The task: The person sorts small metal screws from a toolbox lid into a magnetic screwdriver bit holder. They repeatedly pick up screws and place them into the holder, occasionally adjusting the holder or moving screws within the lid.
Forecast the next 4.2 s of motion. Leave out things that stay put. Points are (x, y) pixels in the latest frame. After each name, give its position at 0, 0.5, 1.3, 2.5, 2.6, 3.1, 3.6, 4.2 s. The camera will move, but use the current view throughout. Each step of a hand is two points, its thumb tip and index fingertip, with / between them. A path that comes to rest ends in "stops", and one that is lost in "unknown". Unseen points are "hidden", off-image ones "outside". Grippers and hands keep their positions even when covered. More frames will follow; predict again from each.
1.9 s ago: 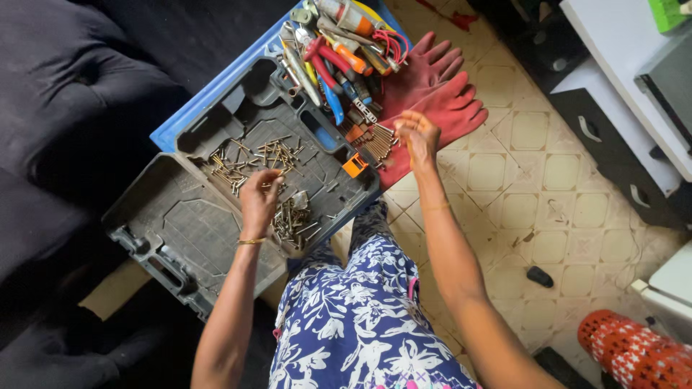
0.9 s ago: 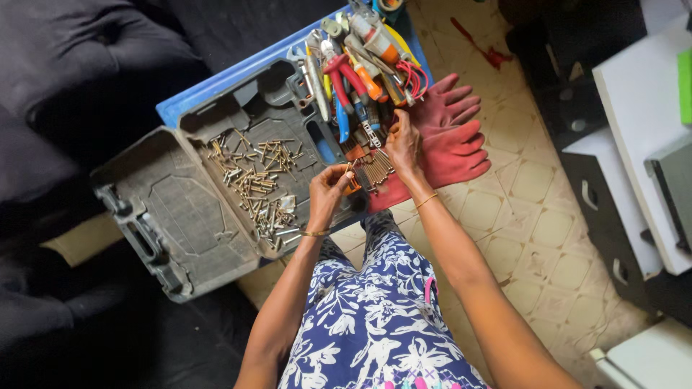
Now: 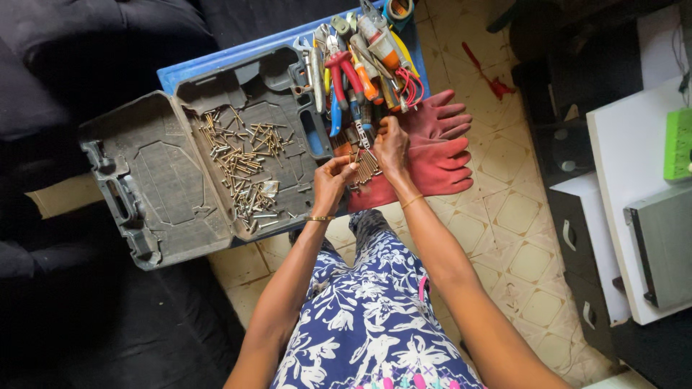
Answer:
brass screw: (356, 158) (375, 158) (375, 140) (386, 142) (385, 140) hidden hidden hidden
left hand: (353, 165)/(353, 158) (373, 167)/(372, 159) (355, 169)/(354, 163) (354, 165)/(344, 142) (348, 170)/(338, 149) (302, 174)/(296, 156) (272, 185)/(280, 170) (263, 176)/(266, 165)
right hand: (381, 134)/(383, 122) (382, 158)/(380, 155) (379, 141)/(379, 136) (388, 145)/(389, 142) (387, 143)/(388, 140) (390, 156)/(391, 155) (310, 201)/(303, 189) (308, 176)/(309, 171)

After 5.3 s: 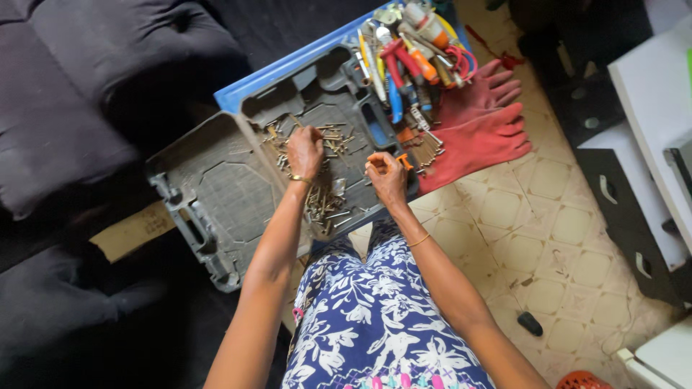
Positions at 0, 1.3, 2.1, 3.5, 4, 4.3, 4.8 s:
brass screw: (370, 160) (442, 104) hidden hidden hidden hidden hidden
brass screw: (320, 134) (346, 164) (345, 163) (423, 130) (426, 120) (420, 123) hidden
brass screw: hidden hidden hidden (330, 152) (378, 155) (389, 151) (402, 151)
left hand: (320, 140)/(317, 136) (347, 169)/(343, 159) (348, 177)/(338, 161) (331, 155)/(329, 154) (379, 159)/(374, 150) (388, 156)/(383, 151) (395, 153)/(392, 148)
right hand: (367, 164)/(370, 159) (446, 110)/(445, 104) (347, 166)/(348, 162) (431, 135)/(430, 130) (428, 124)/(429, 120) (423, 124)/(424, 119) (409, 155)/(404, 150)

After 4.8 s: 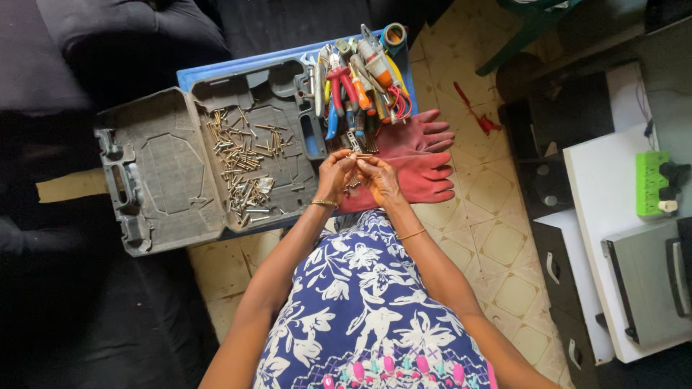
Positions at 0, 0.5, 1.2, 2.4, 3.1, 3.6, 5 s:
brass screw: (358, 157) (372, 161) (395, 148) hidden hidden hidden hidden
brass screw: hidden hidden hidden hidden hidden (310, 138) (402, 174)
brass screw: hidden hidden hidden hidden hidden (285, 149) (294, 137)
left hand: (351, 157)/(350, 153) (361, 161)/(359, 159) (359, 164)/(354, 163) (369, 168)/(370, 158) (266, 174)/(263, 165) (288, 153)/(283, 144) (292, 137)/(289, 134)
right hand: (363, 162)/(360, 157) (389, 160)/(384, 160) (401, 141)/(405, 146) (385, 161)/(385, 158) (384, 158)/(382, 153) (310, 143)/(314, 138) (397, 170)/(400, 170)

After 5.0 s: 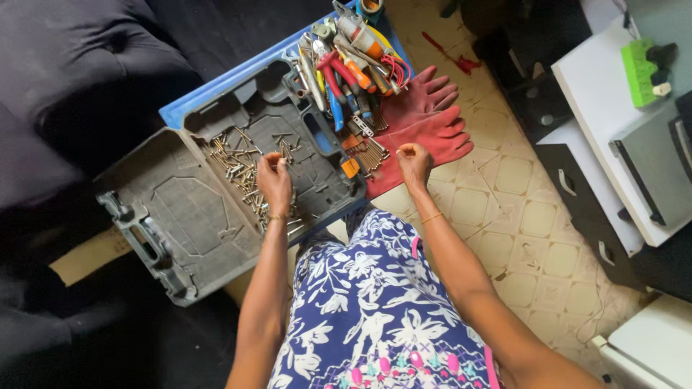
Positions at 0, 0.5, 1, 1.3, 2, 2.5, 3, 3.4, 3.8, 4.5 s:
brass screw: (404, 152) (390, 148) hidden hidden hidden hidden hidden hidden hidden hidden
brass screw: (283, 159) (350, 164) (381, 165) (408, 130) (400, 125) (394, 144) (398, 118) (397, 119) (364, 170) (305, 178)
left hand: (281, 159)/(278, 157) (350, 167)/(349, 161) (381, 167)/(376, 162) (376, 168)/(367, 155) (373, 171)/(365, 161) (372, 170)/(364, 161) (364, 172)/(360, 163) (297, 168)/(290, 166) (297, 164)/(290, 163) (292, 172)/(285, 167)
right hand: (398, 150)/(401, 149) (393, 148)/(394, 145) (389, 167)/(386, 161) (406, 132)/(409, 129) (399, 125)/(402, 121) (397, 147)/(398, 145) (403, 123)/(406, 120) (399, 129)/(402, 123) (367, 171)/(369, 165) (312, 183)/(313, 177)

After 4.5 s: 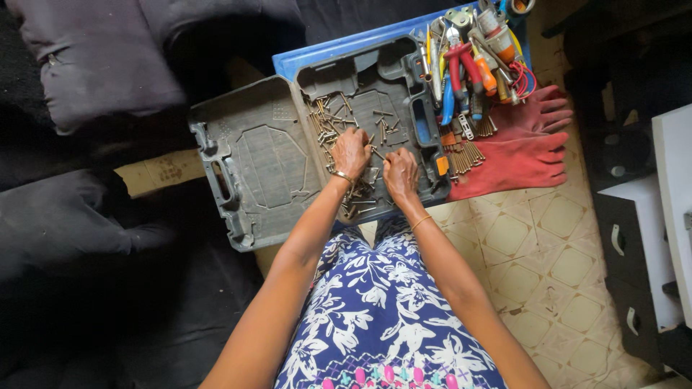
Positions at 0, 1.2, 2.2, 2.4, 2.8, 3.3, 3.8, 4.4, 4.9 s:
brass screw: (379, 156) (428, 154) (480, 156) (471, 158) hidden hidden hidden hidden hidden
brass screw: (369, 143) (389, 139) (427, 156) (430, 157) (432, 157) (466, 164) (473, 170) hidden hidden
left hand: (369, 146)/(365, 139) (387, 143)/(388, 143) (427, 160)/(425, 158) (430, 161)/(428, 159) (431, 161)/(430, 158) (462, 173)/(462, 152) (441, 169)/(440, 154) (396, 169)/(392, 159) (340, 149)/(337, 141)
right hand: (384, 162)/(387, 157) (431, 156)/(425, 148) (484, 157)/(485, 150) (474, 160)/(475, 154) (480, 158)/(482, 153) (470, 167)/(465, 167) (474, 171)/(479, 160) (472, 160)/(474, 156) (397, 143)/(398, 139)

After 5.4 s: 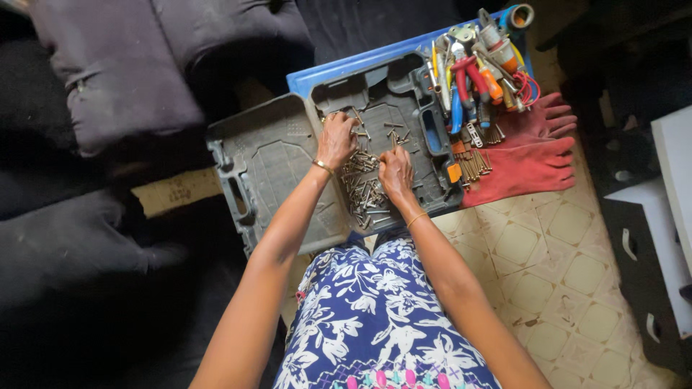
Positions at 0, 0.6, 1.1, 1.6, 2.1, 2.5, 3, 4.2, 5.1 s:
brass screw: (382, 158) (392, 157) (398, 159) (435, 174) (473, 177) (467, 177) hidden hidden hidden
brass screw: hidden (356, 105) (392, 152) (417, 173) (436, 175) (441, 176) (447, 181) (460, 189) (476, 173)
left hand: (352, 137)/(357, 125) (356, 119)/(358, 116) (391, 156)/(390, 149) (416, 174)/(415, 171) (432, 179)/(432, 174) (441, 181)/(440, 174) (444, 184)/(442, 177) (451, 190)/(450, 184) (442, 178)/(437, 170)
right hand: (381, 165)/(383, 160) (391, 168)/(392, 159) (398, 162)/(401, 155) (436, 176)/(439, 169) (475, 179)/(477, 174) (468, 179)/(471, 174) (449, 195)/(451, 181) (468, 195)/(466, 179) (477, 171)/(481, 171)

